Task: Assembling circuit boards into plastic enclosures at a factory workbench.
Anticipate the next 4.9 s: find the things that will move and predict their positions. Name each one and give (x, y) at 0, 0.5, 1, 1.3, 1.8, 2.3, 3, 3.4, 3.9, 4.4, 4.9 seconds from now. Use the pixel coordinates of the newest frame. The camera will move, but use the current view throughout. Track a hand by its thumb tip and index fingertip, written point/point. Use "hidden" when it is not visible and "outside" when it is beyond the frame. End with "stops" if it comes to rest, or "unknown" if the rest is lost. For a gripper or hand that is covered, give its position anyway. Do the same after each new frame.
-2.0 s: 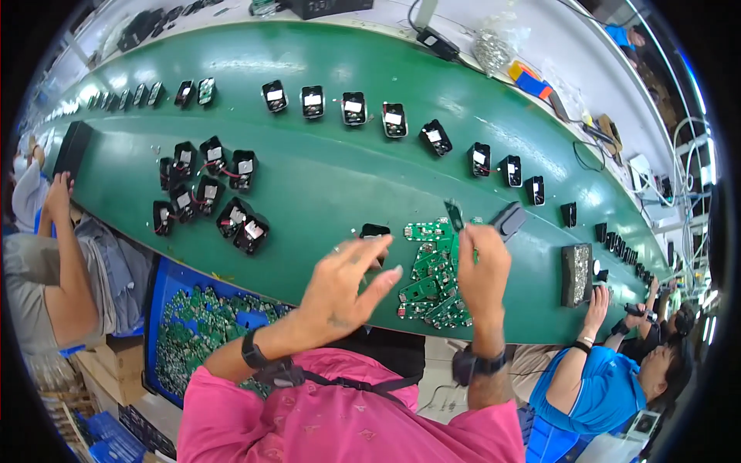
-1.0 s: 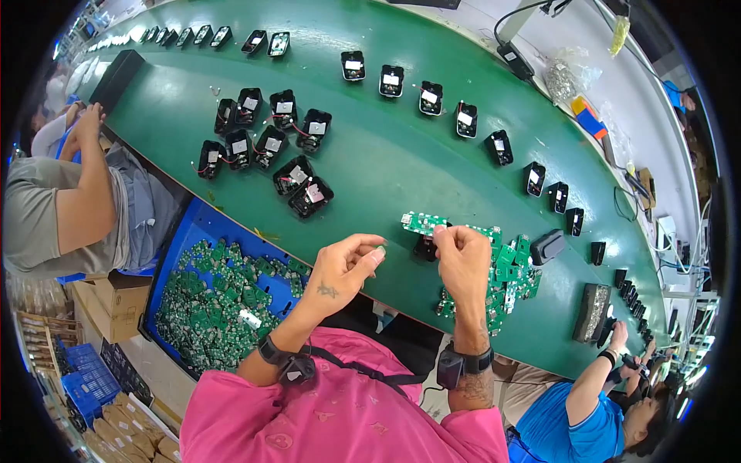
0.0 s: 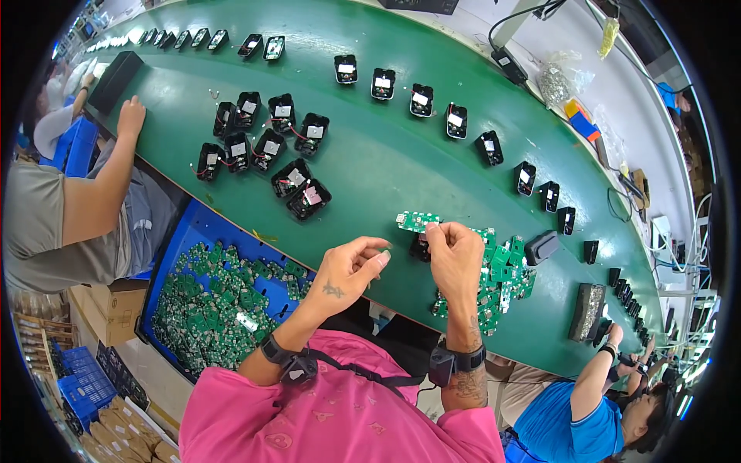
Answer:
green circuit board: (418, 222) (423, 225) (410, 237) (424, 215) (417, 217) (416, 238) (423, 254) (424, 281) (436, 311) (445, 327) (449, 339)
black plastic enclosure: (420, 248) (420, 248) (420, 248) (420, 248) (420, 248) (420, 248) (433, 254) (444, 279) (451, 308) (465, 327) (469, 344)
left hand: (382, 259)/(385, 246) (386, 260)/(389, 246) (382, 260)/(383, 248) (381, 261)/(383, 249) (381, 261)/(383, 250) (380, 252)/(380, 231) (420, 266)/(427, 231) (426, 290)/(440, 246) (423, 322)/(426, 262) (426, 335)/(437, 277) (432, 345)/(453, 301)
right hand: (432, 225)/(432, 244) (433, 225)/(435, 244) (424, 234)/(425, 250) (438, 216)/(431, 233) (431, 216)/(424, 233) (430, 243)/(429, 258) (440, 260)/(442, 258) (433, 285)/(437, 280) (448, 324)/(455, 325) (455, 340)/(459, 341) (457, 348)/(460, 349)

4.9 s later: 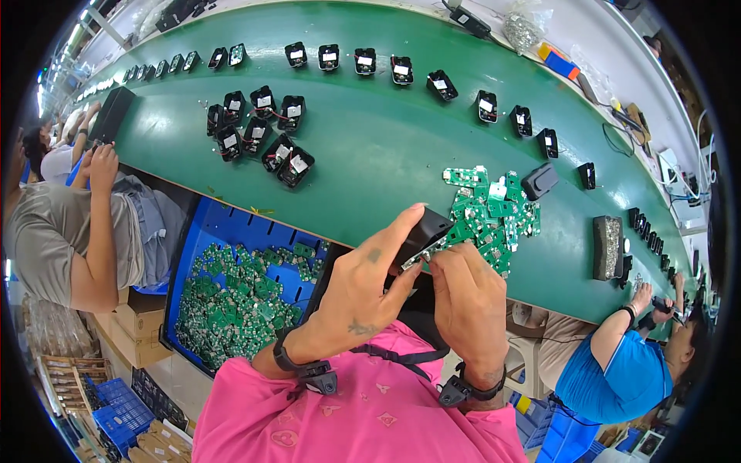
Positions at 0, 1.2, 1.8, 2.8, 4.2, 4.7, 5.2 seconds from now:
green circuit board: (424, 253) (414, 297) (427, 313) (415, 285) (420, 276) (415, 273) (411, 258)
black plastic enclosure: (425, 233) (407, 284) (409, 299) (414, 290) (420, 280) (415, 278) (408, 268)
left hand: (411, 266)/(413, 208) (391, 275)/(408, 257) (404, 303)/(414, 266) (405, 293)/(412, 261) (409, 295)/(416, 254) (406, 283)/(418, 253) (393, 252)/(411, 243)
right hand: (436, 265)/(438, 263) (434, 301)/(435, 302) (441, 301)/(436, 311) (424, 287)/(427, 286) (429, 279)/(432, 256) (424, 272)/(420, 255) (435, 249)/(415, 261)

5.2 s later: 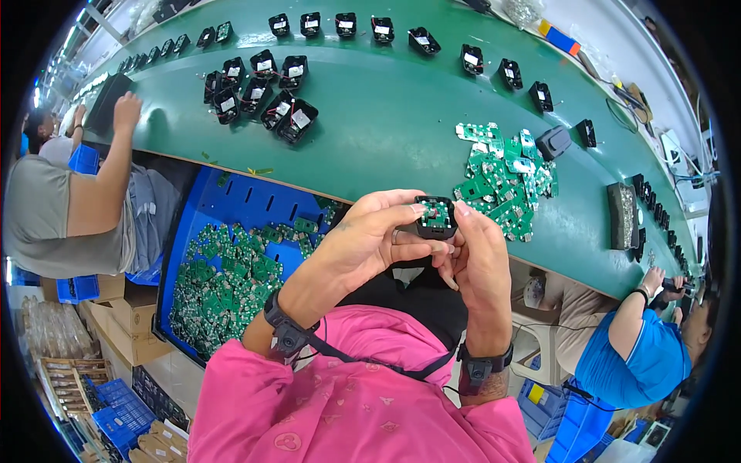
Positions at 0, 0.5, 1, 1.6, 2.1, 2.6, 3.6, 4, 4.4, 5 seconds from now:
green circuit board: (434, 214) (425, 185) (425, 177) (287, 25) (269, 24) (254, 24) stops
black plastic enclosure: (435, 219) (426, 186) (425, 179) (287, 26) (269, 25) (254, 25) stops
green circuit board: (476, 132) (476, 132) (476, 132) (476, 132) (476, 132) (476, 132) (454, 145) (436, 144) stops
black plastic enclosure: (345, 24) (345, 24) (345, 24) (345, 24) (345, 24) (360, 41) (438, 136) (438, 136) (438, 136) (447, 138)
left hand: (415, 205)/(433, 199) (410, 207)/(421, 153) (414, 203)/(421, 144) (296, 43)/(276, 33) (269, 31)/(260, 15) (354, 62)/(356, 32) (426, 143)/(421, 129) (426, 154)/(429, 148) (420, 155)/(419, 142) (439, 156)/(446, 130)
right hand: (462, 202)/(438, 219) (435, 212)/(438, 165) (423, 202)/(432, 158) (393, 189)/(401, 167) (391, 194)/(395, 184) (476, 173)/(479, 168) (474, 143)/(469, 136) (455, 140)/(457, 138) (452, 147)/(455, 145) (451, 151)/(457, 145)

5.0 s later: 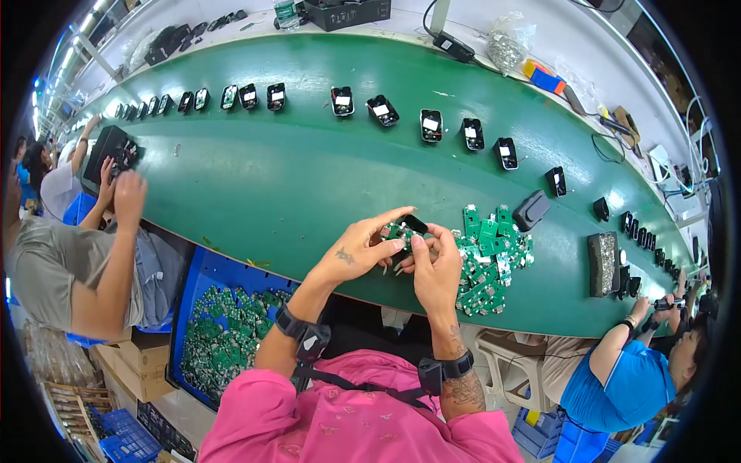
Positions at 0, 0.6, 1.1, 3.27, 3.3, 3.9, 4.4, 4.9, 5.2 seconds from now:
green circuit board: (401, 235) (408, 257) (418, 285) (438, 331) (435, 328) (438, 337) (451, 328) (459, 321) (465, 330)
black plastic enclosure: (411, 227) (414, 242) (416, 262) (434, 307) (431, 302) (420, 313) (456, 307) (445, 308) (450, 312)
left hand: (402, 249)/(411, 217) (409, 274)/(406, 226) (413, 299)/(402, 239) (425, 312)/(444, 283) (427, 313)/(444, 284) (433, 336)/(432, 269) (437, 323)/(452, 278) (442, 316)/(451, 285) (443, 318)/(458, 289)
right hand: (416, 238)/(423, 228) (417, 273)/(415, 265) (436, 297)/(439, 297) (457, 327)/(459, 327) (457, 323)/(458, 322) (452, 323)/(447, 333) (463, 318)/(462, 328) (473, 316)/(468, 318) (478, 325)/(470, 328)

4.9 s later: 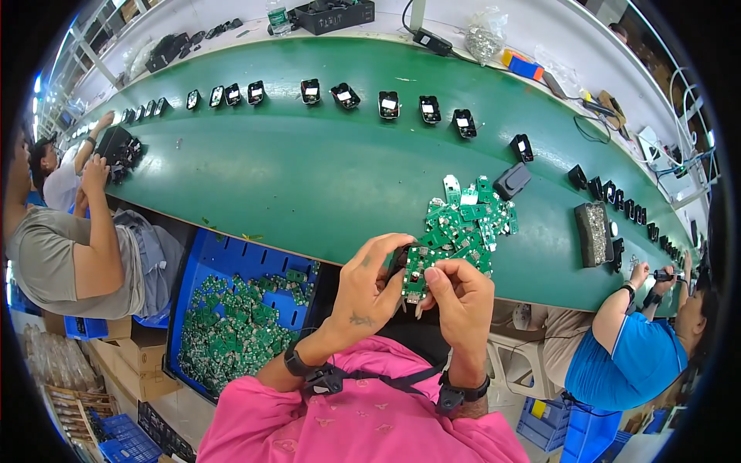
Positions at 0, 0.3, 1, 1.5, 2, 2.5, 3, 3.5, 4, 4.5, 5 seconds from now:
green circuit board: (418, 273) (425, 283) (428, 275) (429, 274) (430, 272) (431, 277) (437, 280) (439, 272) (433, 266) (425, 254) (438, 264)
black plastic enclosure: (403, 262) (410, 266) (420, 268) (422, 266) (429, 270) (432, 275) (438, 279) (440, 271) (433, 266) (426, 256) (439, 264)
left hand: (402, 270)/(406, 236) (403, 273)/(413, 240) (405, 282)/(412, 242) (408, 272)/(407, 238) (409, 270)/(409, 242) (411, 271)/(412, 238) (412, 279)/(420, 244) (419, 267)/(423, 241) (415, 250)/(422, 236) (407, 253)/(422, 234) (420, 292)/(437, 224)
right hand: (432, 267)/(429, 272) (437, 275)/(431, 281) (434, 271)/(433, 276) (435, 269)/(430, 277) (431, 265)/(434, 262) (430, 274)/(440, 256) (433, 274)/(438, 252) (440, 267)/(439, 247) (436, 253)/(430, 244) (443, 252)/(425, 243) (433, 285)/(431, 244)

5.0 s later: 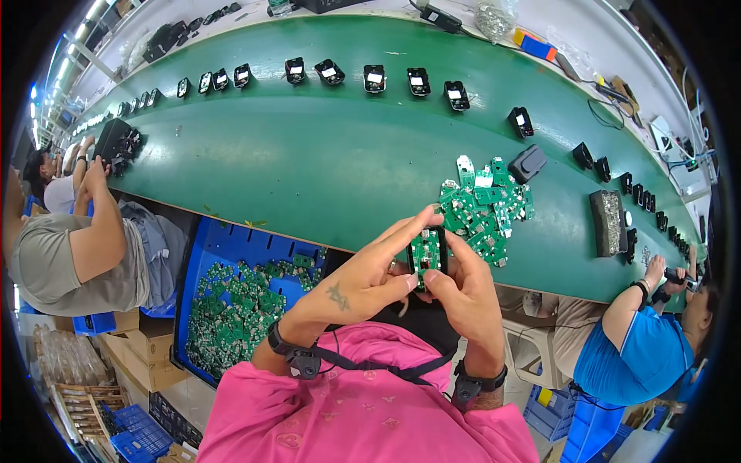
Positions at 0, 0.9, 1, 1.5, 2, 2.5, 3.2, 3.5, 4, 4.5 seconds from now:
green circuit board: (425, 256) (414, 229) (411, 221) (261, 93) (262, 80) (264, 67) stops
black plastic enclosure: (426, 256) (413, 231) (410, 222) (262, 94) (263, 81) (264, 69) stops
black plastic enclosure: (295, 71) (295, 71) (295, 71) (295, 71) (295, 71) (309, 101) (383, 182) stops
pile of green circuit boards: (483, 207) (483, 207) (483, 207) (483, 207) (483, 207) (483, 207) (485, 208) (487, 193) stops
green circuit board: hidden hidden hidden hidden hidden hidden hidden hidden (534, 200) (406, 212)
left hand: (411, 285)/(431, 208) (410, 227)/(421, 204) (417, 236)/(415, 192) (274, 99)/(258, 92) (288, 77)/(271, 51) (314, 125)/(302, 92) (456, 273)/(466, 195) (454, 245)/(457, 164) (449, 242)/(439, 191) (386, 214)/(391, 203)
right hand: (428, 276)/(427, 231) (419, 239)/(418, 224) (405, 249)/(426, 211) (376, 228)/(381, 211) (378, 230)/(384, 222) (458, 231)/(469, 216) (479, 234)/(519, 220) (486, 210)/(523, 205) (536, 213)/(540, 218) (423, 222)/(430, 216)

